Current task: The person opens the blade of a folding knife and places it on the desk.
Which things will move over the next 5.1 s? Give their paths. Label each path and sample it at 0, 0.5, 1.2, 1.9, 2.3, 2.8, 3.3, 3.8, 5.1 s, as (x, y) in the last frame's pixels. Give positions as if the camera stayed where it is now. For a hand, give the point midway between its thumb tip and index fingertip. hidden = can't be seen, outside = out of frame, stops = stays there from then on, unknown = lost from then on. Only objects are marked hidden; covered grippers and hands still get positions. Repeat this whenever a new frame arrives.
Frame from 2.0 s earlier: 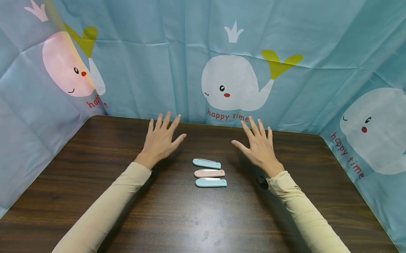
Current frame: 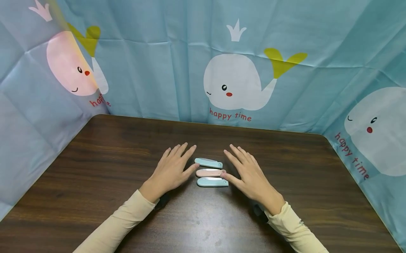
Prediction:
left hand: (193, 156) (195, 166) (196, 180) (196, 187) (198, 180) (202, 173) (205, 177) (208, 183) (207, 184)
right hand: (219, 164) (214, 173) (217, 183) (216, 189) (217, 186) (216, 183) (215, 181) (213, 182) (218, 175)

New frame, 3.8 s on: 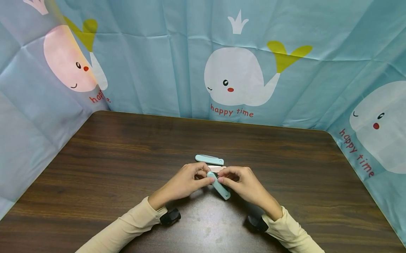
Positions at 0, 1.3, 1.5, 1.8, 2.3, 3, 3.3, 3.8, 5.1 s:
light blue folding knife: (218, 186) (217, 184) (217, 185) (217, 188) (216, 184) (212, 173) (212, 167) (210, 160) (209, 157)
left hand: (209, 181) (208, 182) (208, 184) (208, 186) (206, 181) (199, 168) (195, 162) (192, 155) (190, 155)
right hand: (213, 180) (218, 173) (217, 174) (215, 176) (221, 173) (231, 166) (233, 165) (234, 163) (234, 161)

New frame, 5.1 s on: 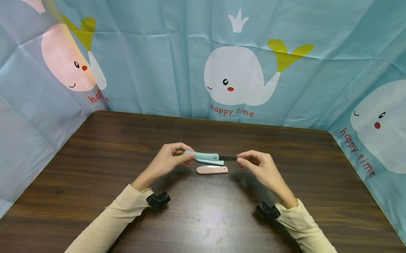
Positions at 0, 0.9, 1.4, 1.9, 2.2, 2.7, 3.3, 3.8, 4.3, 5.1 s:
light blue folding knife: (209, 157) (209, 144) (209, 138) stops
left hand: (190, 155) (187, 144) (188, 138) (188, 137) (188, 136) (188, 136) (191, 145) (194, 152) (195, 158) (195, 160)
right hand: (234, 161) (232, 141) (230, 136) (229, 135) (229, 135) (229, 136) (224, 145) (217, 154) (214, 160) (214, 160)

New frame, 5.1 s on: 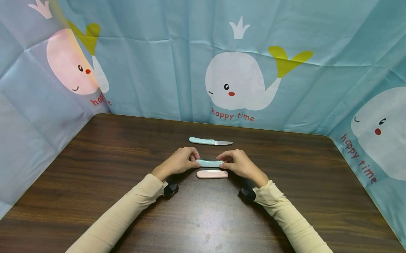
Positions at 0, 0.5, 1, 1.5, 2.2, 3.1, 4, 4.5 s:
light blue folding knife: (210, 164) (211, 158) (213, 160) (213, 160) (217, 167) (218, 167) (219, 175) (215, 167)
left hand: (195, 164) (197, 158) (200, 160) (203, 160) (207, 166) (207, 167) (209, 173) (203, 166)
right hand: (215, 164) (216, 160) (219, 164) (219, 165) (215, 164) (219, 160) (215, 165) (225, 158)

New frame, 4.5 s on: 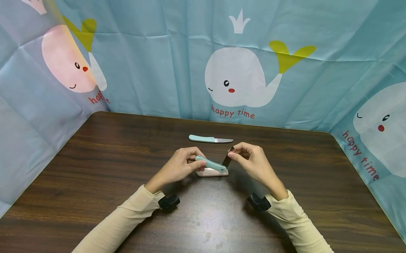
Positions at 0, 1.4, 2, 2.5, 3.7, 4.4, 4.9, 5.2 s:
light blue folding knife: (215, 166) (208, 152) (209, 152) (209, 155) (207, 150) stops
left hand: (203, 164) (191, 148) (192, 153) (191, 155) (186, 147) (186, 146) (191, 155) (196, 164)
right hand: (225, 156) (230, 160) (232, 156) (233, 154) (230, 150) (232, 150) (227, 160) (223, 166)

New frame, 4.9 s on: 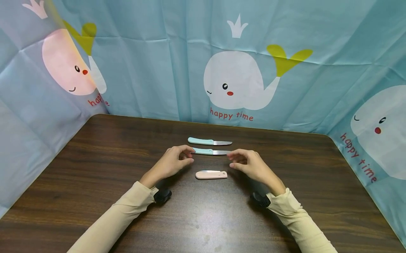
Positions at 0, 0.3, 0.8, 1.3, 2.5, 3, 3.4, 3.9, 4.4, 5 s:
pink folding knife: (211, 175) (211, 175) (211, 175) (212, 178) (213, 167) (215, 173) (217, 177) (216, 176) (217, 182) (215, 180)
left hand: (190, 157) (194, 167) (196, 175) (197, 182) (201, 165) (205, 171) (207, 174) (205, 174) (207, 178) (205, 178)
right hand: (226, 162) (222, 168) (216, 174) (215, 177) (216, 171) (213, 170) (212, 172) (213, 169) (209, 171) (213, 171)

